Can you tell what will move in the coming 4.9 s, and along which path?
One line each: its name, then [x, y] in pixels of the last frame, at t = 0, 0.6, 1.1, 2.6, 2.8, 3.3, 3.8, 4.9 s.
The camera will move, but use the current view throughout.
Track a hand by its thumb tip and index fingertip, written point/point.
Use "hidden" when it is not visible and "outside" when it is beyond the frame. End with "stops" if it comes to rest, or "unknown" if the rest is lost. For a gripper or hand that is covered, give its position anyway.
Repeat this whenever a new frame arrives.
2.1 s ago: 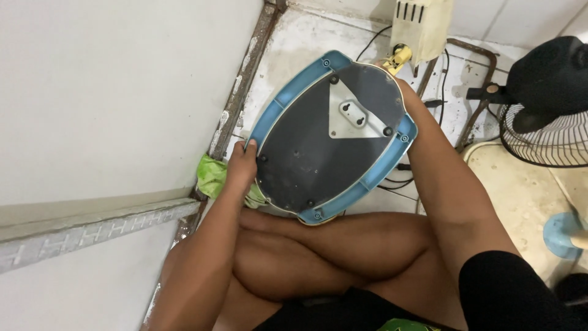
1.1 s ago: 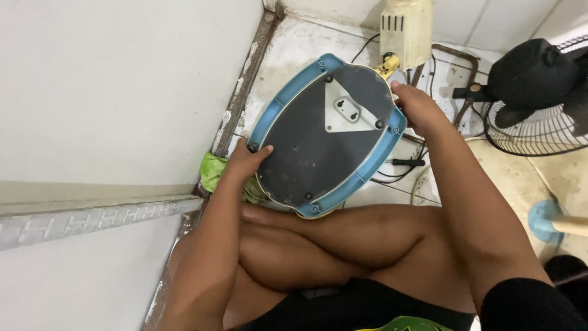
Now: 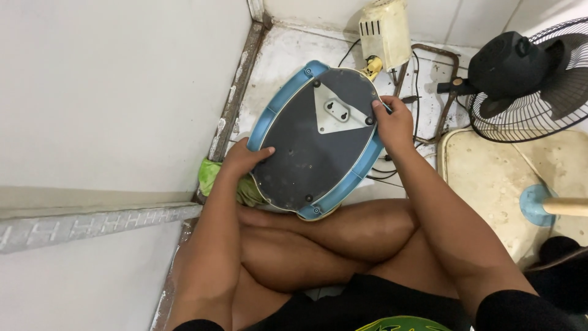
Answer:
blue and grey fan base with cream motor: [318, 140] [318, 142] [316, 144] [337, 116] [342, 119] [343, 121] [341, 124] [334, 131]
red-handled pliers: hidden hidden hidden hidden hidden hidden [255, 148] [238, 170]
cream and black power cord: hidden hidden hidden [265, 149] [265, 149] [265, 149] [256, 133] [237, 133]
left hand: [277, 151]/[259, 148] [279, 147]/[259, 146] [275, 149]/[255, 151] [306, 168]/[294, 167] [309, 166]/[295, 167] [335, 190]/[323, 182] [266, 166]/[245, 139] [283, 158]/[276, 148]
right hand: [374, 106]/[376, 102] [373, 108]/[377, 106] [366, 104]/[377, 98] [389, 78]/[389, 82] [401, 125]/[397, 120] [403, 120]/[404, 125] [400, 123]/[400, 128] [385, 136]/[388, 131]

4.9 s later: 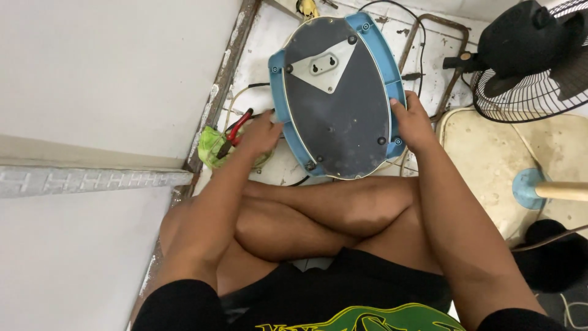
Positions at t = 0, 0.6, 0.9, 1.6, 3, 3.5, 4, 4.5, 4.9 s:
blue and grey fan base with cream motor: [336, 97] [324, 101] stops
black-handled screwdriver: hidden hidden hidden hidden [382, 37] [377, 35] [375, 30] [364, 32] [362, 32]
left hand: [281, 125]/[274, 115] [271, 126]/[268, 114] [271, 127]/[267, 115] [287, 125]/[271, 116] [273, 107]/[268, 101] stops
right hand: [390, 102]/[394, 97] [382, 121]/[380, 105] [383, 120]/[387, 102] [388, 148]/[391, 140] [396, 33]/[401, 34] [392, 30]/[397, 30] [379, 12]/[398, 22] [366, 17]/[387, 16] [362, 24]/[381, 15]

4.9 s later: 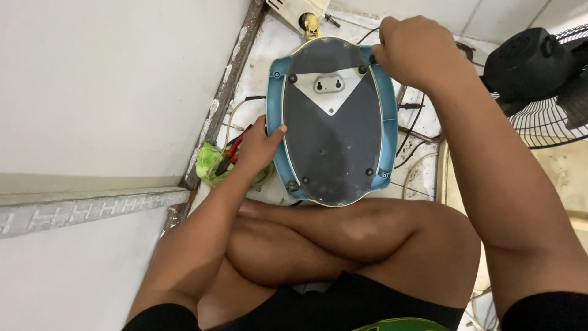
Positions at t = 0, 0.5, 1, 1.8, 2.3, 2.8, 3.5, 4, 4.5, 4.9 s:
black-handled screwdriver: [373, 59] [370, 61] [370, 60] [367, 63] [364, 65] [370, 63] [373, 58] [381, 46] [382, 60] [382, 52]
right hand: [373, 51]/[393, 42] [368, 59]/[391, 42] [375, 65]/[382, 44] [393, 54]/[399, 59] [372, 56]/[378, 49] [371, 54]/[382, 37] [383, 52]/[377, 31] [365, 46]/[393, 35] [386, 38]/[403, 23] [389, 45]/[387, 24]

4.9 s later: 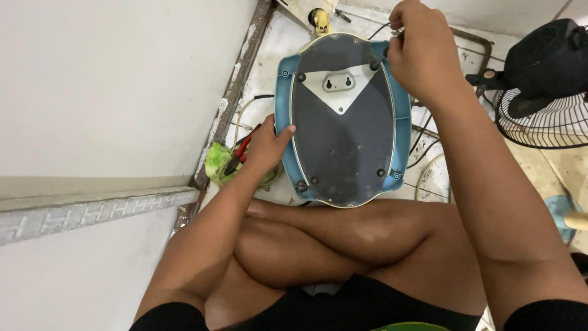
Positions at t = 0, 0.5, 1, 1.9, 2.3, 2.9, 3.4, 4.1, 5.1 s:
black-handled screwdriver: [391, 48] [395, 49] [369, 70] [284, 176] stops
small black rubber foot with screw: [374, 66] [374, 66] hidden hidden [371, 66] [365, 80] [348, 115] hidden hidden
left hand: [290, 130]/[280, 119] [289, 130]/[280, 120] [289, 131]/[279, 119] [287, 132]/[278, 123] [287, 132]/[278, 123] [290, 130]/[280, 123] [293, 129]/[282, 125] [299, 136]/[280, 124] [300, 137]/[282, 125]
right hand: [398, 40]/[396, 19] [393, 49]/[398, 18] [384, 70]/[386, 61] [369, 81]/[370, 61] [374, 71]/[374, 58] [362, 86]/[357, 80] [354, 117]/[351, 111] [355, 116]/[345, 94] [362, 114]/[351, 95]

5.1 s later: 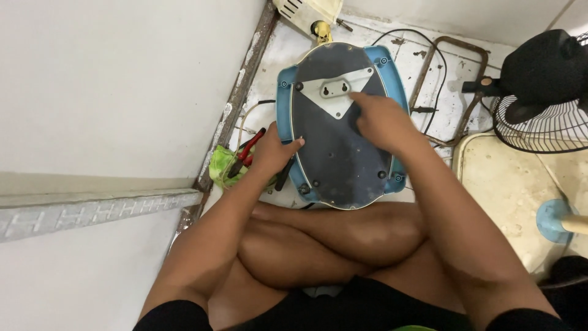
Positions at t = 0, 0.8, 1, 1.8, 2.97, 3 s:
red-handled pliers: [244, 155] [244, 155] [244, 155] [262, 143] [257, 138] [260, 137]
left hand: [305, 140]/[286, 128] [304, 143]/[278, 127] [297, 152]/[280, 131] [275, 134]/[270, 123] [268, 161]/[262, 156] [267, 157]/[260, 154]
right hand: [366, 118]/[355, 99] [422, 128]/[424, 126] [417, 115]/[424, 114] [325, 131]/[336, 126] [282, 190]/[284, 181] [283, 188]/[284, 178]

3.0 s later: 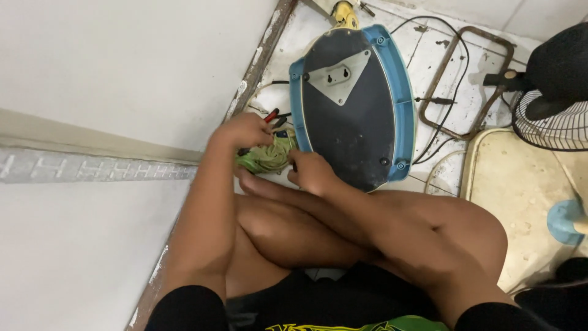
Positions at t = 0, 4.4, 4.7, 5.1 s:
black-handled screwdriver: [294, 164] hidden hidden [455, 99]
red-handled pliers: [268, 120] [274, 159] stops
green cloth: [267, 154] hidden hidden [426, 183]
left hand: [275, 142]/[269, 139] [276, 144]/[269, 144] [300, 133]/[290, 123] [298, 126]/[290, 123]

